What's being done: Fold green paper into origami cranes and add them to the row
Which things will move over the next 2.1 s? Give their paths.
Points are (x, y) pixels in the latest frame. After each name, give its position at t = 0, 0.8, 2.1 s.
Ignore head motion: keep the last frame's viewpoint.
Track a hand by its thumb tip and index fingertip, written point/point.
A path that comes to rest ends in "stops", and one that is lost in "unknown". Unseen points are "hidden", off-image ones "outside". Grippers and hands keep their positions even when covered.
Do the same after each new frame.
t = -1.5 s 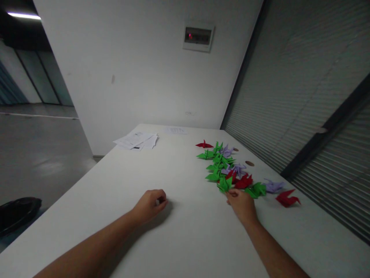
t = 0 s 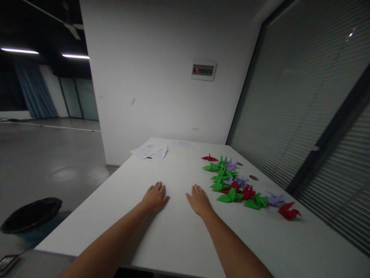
left hand: (168, 196)/(165, 187) (165, 195)/(163, 186) (160, 199)/(159, 201)

